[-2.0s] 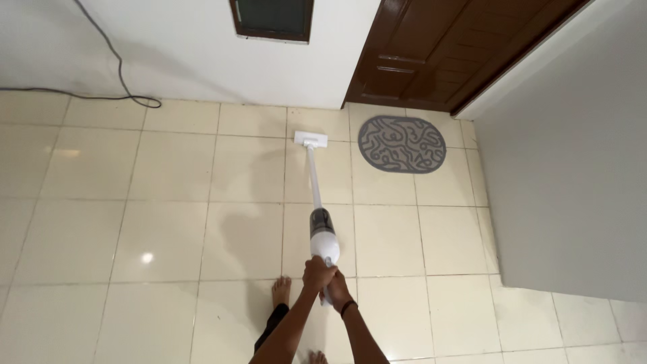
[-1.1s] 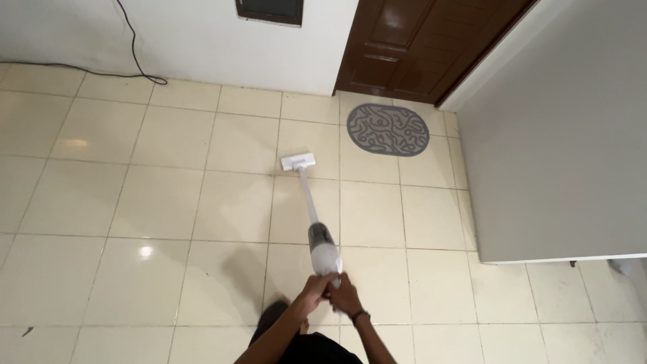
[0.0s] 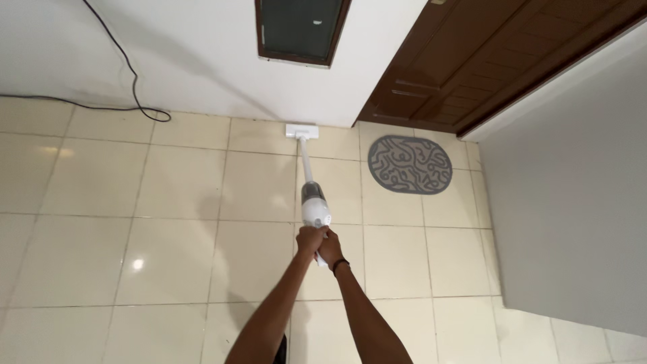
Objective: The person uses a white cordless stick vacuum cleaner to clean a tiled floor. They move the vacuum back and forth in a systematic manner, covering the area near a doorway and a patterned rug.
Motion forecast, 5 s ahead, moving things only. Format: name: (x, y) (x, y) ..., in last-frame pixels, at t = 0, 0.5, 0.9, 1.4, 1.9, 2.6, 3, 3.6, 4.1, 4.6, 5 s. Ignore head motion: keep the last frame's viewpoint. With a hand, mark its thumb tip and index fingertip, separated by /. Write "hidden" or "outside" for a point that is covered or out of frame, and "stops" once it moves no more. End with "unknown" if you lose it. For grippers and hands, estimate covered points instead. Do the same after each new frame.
white cordless stick vacuum cleaner: (312, 191) (310, 193) (305, 238) (318, 303) (311, 292) (295, 222) (282, 183) (286, 232) (282, 275) (282, 305) (275, 281)
left hand: (327, 227)/(321, 237) (322, 235)/(309, 236) (320, 280)/(307, 283) (346, 351)/(332, 353) (329, 338)/(327, 338) (314, 269)/(317, 274) (300, 224)/(292, 229) (301, 284)/(298, 289) (299, 313)/(294, 322) (299, 349)/(294, 354) (287, 328)/(292, 334)
right hand: (315, 235)/(314, 233) (308, 235)/(307, 232) (308, 283)/(301, 286) (327, 359)/outside (321, 351)/(316, 349) (307, 278)/(307, 274) (289, 231)/(288, 232) (289, 285)/(287, 289) (291, 327)/(285, 327) outside (274, 342)/(278, 343)

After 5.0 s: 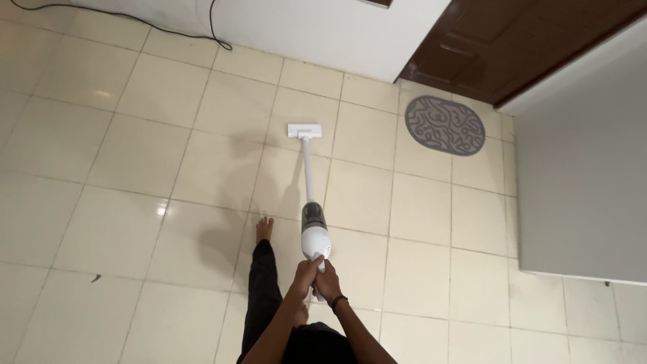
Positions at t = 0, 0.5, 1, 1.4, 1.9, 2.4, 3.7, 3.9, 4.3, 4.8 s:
white cordless stick vacuum cleaner: (312, 213) (303, 166) (292, 133) (292, 140) (292, 172) (295, 222) (280, 248) (288, 231) (318, 181) (332, 163)
left hand: (322, 255)/(324, 264) (313, 202)/(317, 213) (305, 169)/(298, 180) (302, 178)/(293, 189) (302, 203)/(290, 213) (304, 257)/(305, 265) (273, 299)/(258, 288) (276, 281)/(263, 278) (312, 224)/(309, 230) (329, 199)/(331, 209)
right hand: (311, 264)/(313, 267) (304, 209)/(307, 212) (297, 175)/(292, 179) (292, 183)/(288, 185) (291, 212)/(287, 214) (294, 273)/(302, 265) (254, 300)/(254, 294) (260, 284)/(259, 279) (303, 229)/(305, 224) (322, 210)/(330, 207)

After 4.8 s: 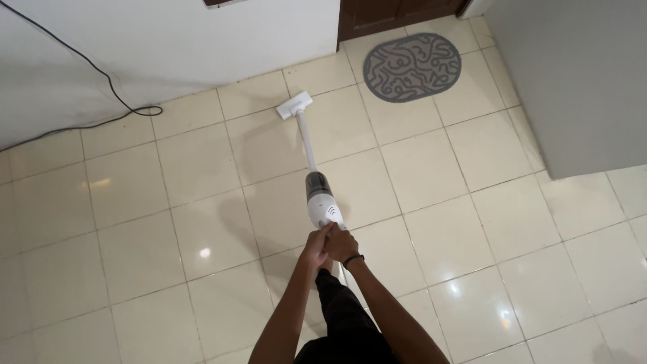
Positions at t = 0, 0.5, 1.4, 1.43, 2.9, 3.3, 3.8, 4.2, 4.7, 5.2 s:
white cordless stick vacuum cleaner: (316, 182) (344, 242) (362, 257) (363, 252) (397, 285) (401, 290) (394, 253) (389, 201) (400, 197) (427, 261)
left hand: (329, 223)/(336, 230) (364, 283)/(365, 287) (391, 307)/(372, 306) (391, 304)/(372, 303) (413, 331)/(415, 335) (423, 335)/(411, 339) (416, 301)/(406, 309) (410, 242)/(407, 250) (418, 245)/(417, 249) (447, 309)/(440, 313)
right hand: (325, 239)/(333, 229) (356, 300)/(365, 288) (378, 313)/(374, 310) (378, 309)/(373, 306) (407, 355)/(413, 340) (411, 356)/(411, 345) (408, 320)/(406, 311) (403, 258)/(408, 247) (416, 260)/(422, 244) (448, 321)/(449, 323)

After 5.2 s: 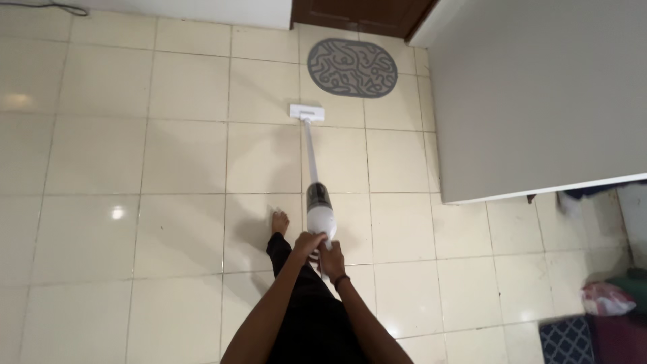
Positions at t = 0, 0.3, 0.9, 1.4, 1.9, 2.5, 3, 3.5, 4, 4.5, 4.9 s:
white cordless stick vacuum cleaner: (317, 194) (323, 224) (321, 175) (318, 122) (321, 125) (326, 187) (339, 207) (346, 180) (358, 170) (362, 196) (364, 235)
left hand: (325, 237)/(320, 244) (336, 271)/(335, 277) (345, 216)/(339, 224) (336, 161)/(333, 170) (334, 158)/(337, 169) (339, 226)/(338, 235) (352, 247)/(338, 256) (358, 219)/(342, 231) (375, 208)/(359, 221) (376, 235)/(364, 245) (378, 282)/(371, 290)
right hand: (320, 241)/(324, 248) (326, 277)/(326, 281) (334, 230)/(339, 217) (331, 166)/(330, 167) (328, 169)/(333, 160) (329, 240)/(337, 231) (338, 260)/(337, 256) (346, 229)/(342, 225) (363, 217)/(359, 215) (367, 248)/(364, 244) (368, 294)/(367, 287)

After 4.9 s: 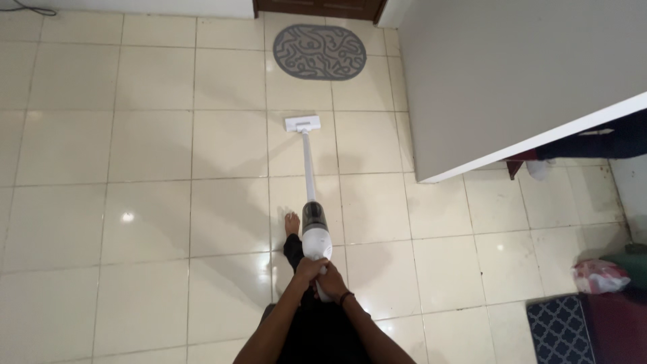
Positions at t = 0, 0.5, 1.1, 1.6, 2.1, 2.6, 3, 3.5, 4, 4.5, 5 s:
white cordless stick vacuum cleaner: (313, 213) (318, 185) (320, 122) (322, 155) (321, 171) (311, 207) (308, 197) (331, 166) (331, 137) (294, 129) (265, 106)
left hand: (328, 258)/(323, 268) (338, 234)/(329, 238) (338, 163)/(331, 169) (339, 188)/(332, 204) (338, 200)/(306, 199) (329, 243)/(317, 256) (325, 231)/(315, 247) (354, 198)/(361, 204) (362, 161)/(366, 169) (314, 160)/(317, 165) (277, 144)/(273, 149)
right hand: (316, 270)/(317, 264) (319, 245)/(329, 240) (321, 173)/(330, 169) (324, 212)/(329, 196) (318, 229)/(327, 214) (305, 269)/(314, 259) (305, 256)/(314, 247) (349, 219)/(355, 207) (361, 178)/(363, 165) (311, 173)/(314, 166) (267, 148)/(269, 146)

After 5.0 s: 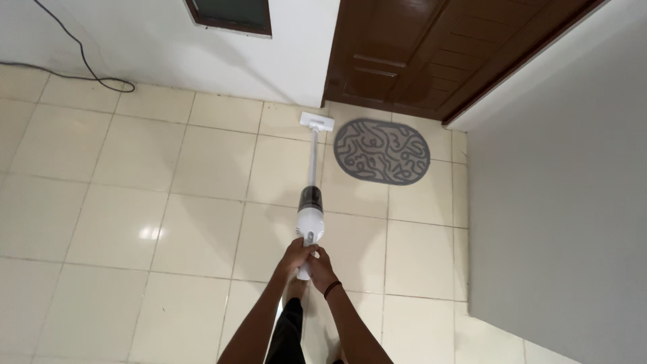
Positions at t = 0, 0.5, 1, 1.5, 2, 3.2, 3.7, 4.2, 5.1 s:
white cordless stick vacuum cleaner: (310, 197) (306, 215) (301, 277) (294, 319) (284, 294) (279, 253) (273, 297) (270, 306) (259, 224)
left hand: (316, 245)/(311, 245) (315, 270)/(303, 265) (309, 333)/(304, 336) (311, 359)/(311, 353) (280, 330)/(296, 332) (299, 300)/(289, 302) (295, 346)/(284, 344) (292, 349)/(285, 351) (271, 270)/(263, 275)
right hand: (305, 251)/(307, 244) (298, 275)/(300, 267) (297, 346)/(297, 340) outside outside/(295, 342) (283, 311)/(278, 308) (281, 362)/(274, 363) outside (251, 283)/(251, 280)

